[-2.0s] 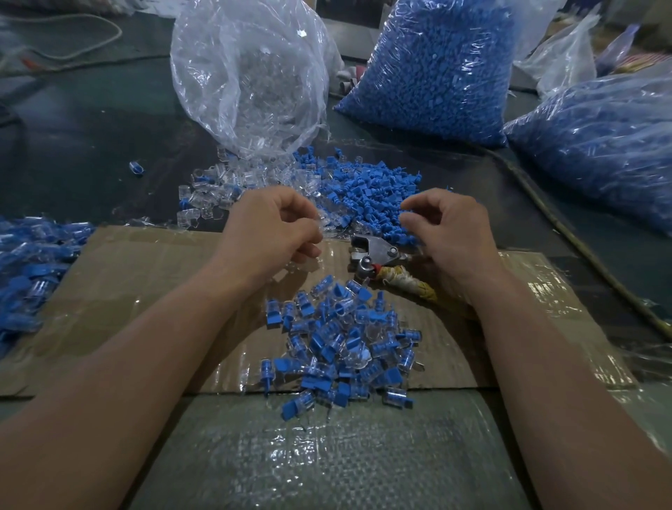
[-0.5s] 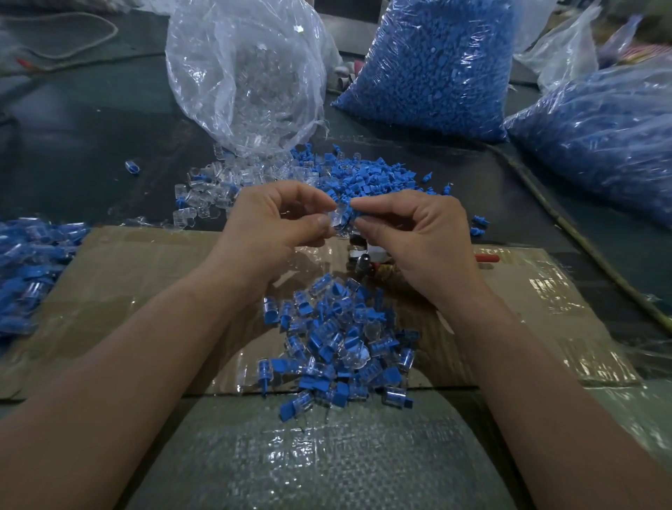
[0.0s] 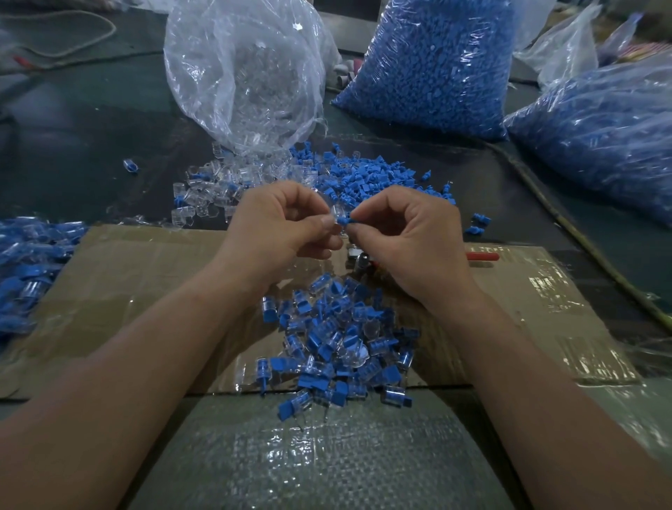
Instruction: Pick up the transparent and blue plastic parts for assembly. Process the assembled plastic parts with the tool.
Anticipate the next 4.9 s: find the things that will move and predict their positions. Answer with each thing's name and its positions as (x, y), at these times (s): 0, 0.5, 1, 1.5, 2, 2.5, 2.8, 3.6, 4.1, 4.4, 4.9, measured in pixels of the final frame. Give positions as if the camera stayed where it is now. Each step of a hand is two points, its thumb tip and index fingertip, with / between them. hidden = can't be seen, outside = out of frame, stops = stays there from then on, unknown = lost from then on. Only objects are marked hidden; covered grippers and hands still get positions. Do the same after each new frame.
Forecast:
metal pliers with taped handle: (392, 268) (392, 268) (392, 268) (392, 268) (392, 268) (392, 268) (396, 268) (398, 206) (374, 219) (375, 220) (368, 223)
small transparent plastic shell: (337, 215) (333, 220) (337, 226) (341, 227) (339, 229) (329, 217) (332, 215) (327, 204) (319, 197) (318, 197) (313, 200)
small blue plastic insert: (343, 221) (342, 220) (344, 226) (347, 227) (345, 229) (334, 216) (331, 212) (325, 199) (317, 192) (316, 191) (310, 195)
left hand: (334, 224)/(330, 218) (344, 229)/(344, 215) (340, 235)/(338, 226) (342, 236)/(340, 227) (340, 238)/(338, 232) (331, 224)/(327, 218) (329, 224)/(326, 217) (318, 209)/(317, 201) (314, 201)/(314, 194) stops
right hand: (340, 227)/(348, 222) (333, 227)/(335, 202) (336, 238)/(335, 193) (340, 237)/(339, 194) (337, 241)/(335, 198) (405, 300)/(393, 236) (406, 303)/(394, 243) (388, 223)/(399, 212) (365, 236)/(370, 224) (365, 239)/(372, 229) (360, 241)/(365, 228)

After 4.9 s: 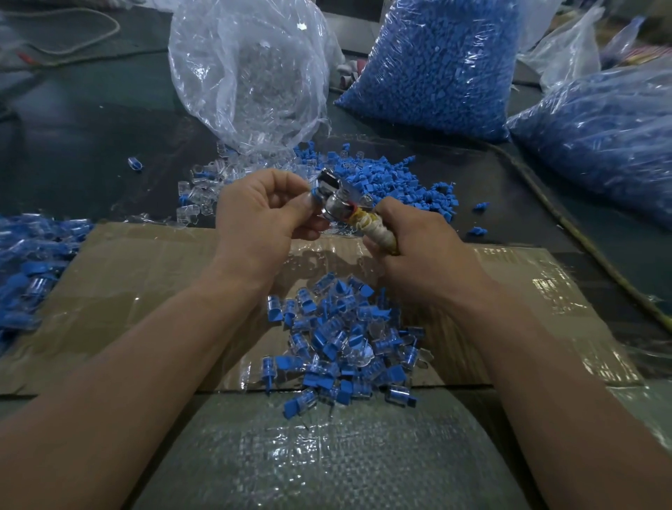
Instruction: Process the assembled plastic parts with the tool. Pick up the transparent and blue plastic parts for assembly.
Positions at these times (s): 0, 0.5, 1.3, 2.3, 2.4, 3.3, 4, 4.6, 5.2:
metal pliers with taped handle: (373, 223) (391, 221) (391, 260) (392, 266) stops
small transparent plastic shell: hidden hidden hidden hidden hidden (325, 220) (335, 220) (339, 224) (344, 220)
left hand: (315, 199)/(315, 195) (312, 193)/(305, 187) (274, 190)/(278, 180) (288, 215)/(284, 204) (289, 215)/(285, 208) (319, 220)/(318, 214) (347, 230)/(351, 215) (356, 231)/(359, 216) (349, 226)/(342, 216)
right hand: (364, 241)/(370, 228) (380, 241)/(394, 225) (377, 299)/(382, 235) (416, 213)/(412, 218) (400, 219)/(403, 224) (410, 209)/(405, 208) (350, 223)/(352, 222) (338, 232)/(351, 225) (339, 239)/(337, 201)

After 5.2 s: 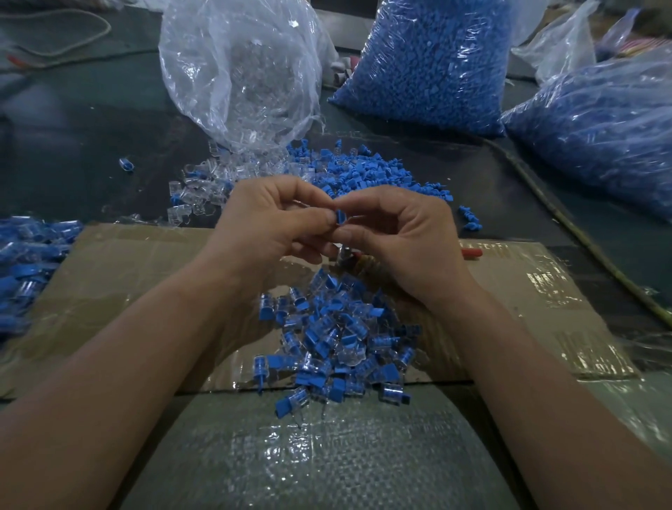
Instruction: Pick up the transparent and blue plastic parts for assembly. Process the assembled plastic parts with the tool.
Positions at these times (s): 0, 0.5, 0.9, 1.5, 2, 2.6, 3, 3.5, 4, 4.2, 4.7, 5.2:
metal pliers with taped handle: (380, 262) (380, 262) (380, 262) (380, 262) (387, 250) (390, 204) (372, 216) (374, 221) (364, 221) (362, 221) (373, 226) (379, 253)
small transparent plastic shell: (334, 217) (335, 220) (337, 224) (321, 209) (318, 203) (314, 197) (314, 191) (315, 194) (308, 195) (306, 193) (304, 182) (353, 281)
small blue plastic insert: (340, 217) (345, 219) (343, 224) (322, 205) (315, 197) (313, 192) (311, 185) (311, 189) (304, 190) (303, 186) (302, 176) (359, 274)
left hand: (339, 222)/(332, 212) (333, 230)/(338, 218) (338, 230)/(336, 220) (318, 213)/(318, 209) (308, 206)/(309, 200) (307, 199)/(308, 194) (309, 192)/(310, 186) (310, 194)/(312, 188) (303, 195)/(305, 191) (301, 192)/(303, 186) (296, 182)/(294, 175) (351, 274)/(359, 264)
right hand: (330, 235)/(327, 197) (337, 230)/(334, 191) (335, 237)/(332, 198) (397, 280)/(389, 238) (400, 270)/(390, 254) (380, 216)/(394, 206) (365, 231)/(367, 206) (358, 231)/(373, 224) (357, 237)/(368, 230) (356, 235)/(366, 229) (373, 246)/(379, 231) (361, 287)/(376, 253)

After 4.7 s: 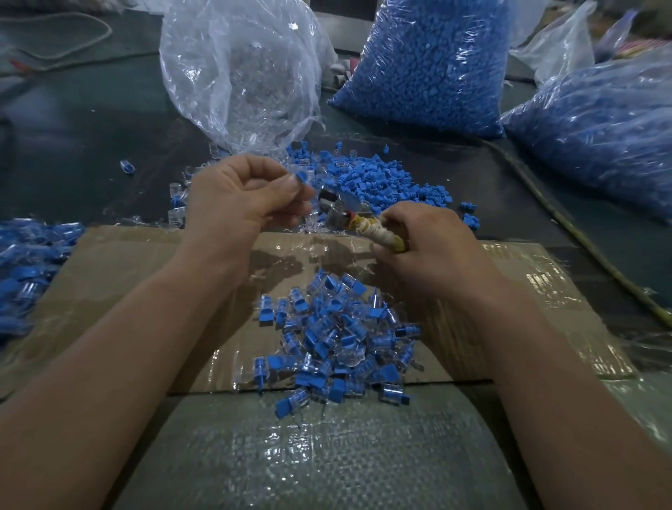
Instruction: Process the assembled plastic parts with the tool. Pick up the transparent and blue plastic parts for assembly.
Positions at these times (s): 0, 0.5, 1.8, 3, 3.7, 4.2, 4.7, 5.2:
metal pliers with taped handle: (373, 227) (379, 254) (375, 261) stops
small transparent plastic shell: (303, 184) (353, 282) hidden hidden hidden hidden hidden hidden
small blue plastic insert: (301, 178) (358, 275) hidden hidden hidden hidden hidden hidden
small transparent plastic shell: hidden hidden hidden (304, 205) (325, 211) (330, 211) (331, 220) (334, 220)
left hand: (296, 183)/(294, 177) (351, 275)/(358, 265) (312, 222)/(322, 184) (302, 210)/(305, 193) (330, 222)/(333, 197) (334, 221)/(342, 197) (331, 225)/(326, 220) (328, 234)/(334, 227)
right hand: (373, 247)/(379, 232) (360, 288)/(376, 254) (401, 205)/(397, 209) (387, 213)/(382, 214) (333, 211)/(333, 210) (329, 217)/(339, 211) (326, 233)/(329, 185) (335, 226)/(334, 200)

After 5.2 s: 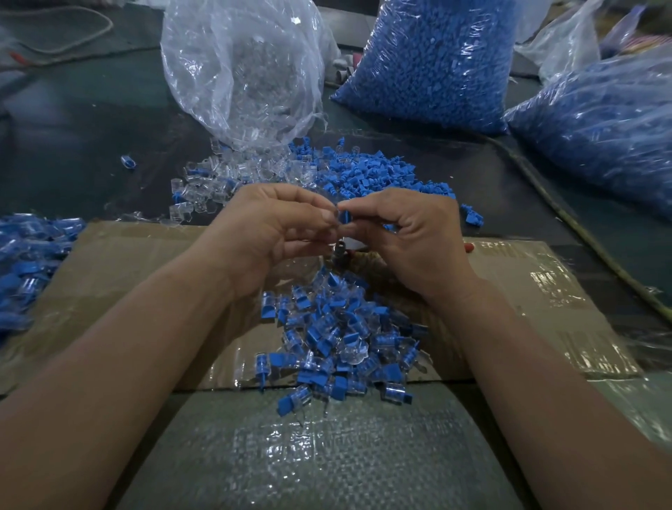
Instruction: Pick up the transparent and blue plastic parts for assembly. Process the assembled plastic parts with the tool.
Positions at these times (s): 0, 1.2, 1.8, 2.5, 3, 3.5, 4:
metal pliers with taped handle: (377, 259) (377, 259) (380, 252) (375, 215) (369, 216) (382, 216) (381, 242)
small transparent plastic shell: (338, 217) (320, 212) (319, 207) (315, 192) (311, 190) (302, 190) (329, 269)
small blue plastic insert: (345, 217) (321, 208) (319, 202) (312, 187) (308, 184) (300, 183) (334, 262)
left hand: (332, 231)/(338, 224) (325, 219)/(319, 214) (318, 210)/(313, 207) (310, 195)/(310, 187) (309, 195)/(311, 189) (292, 188)/(295, 184) (329, 254)/(336, 251)
right hand: (339, 222)/(338, 196) (368, 222)/(375, 198) (385, 276)/(386, 251) (378, 238)/(380, 218) (366, 246)/(369, 227) (383, 239)/(387, 218) (361, 273)/(383, 225)

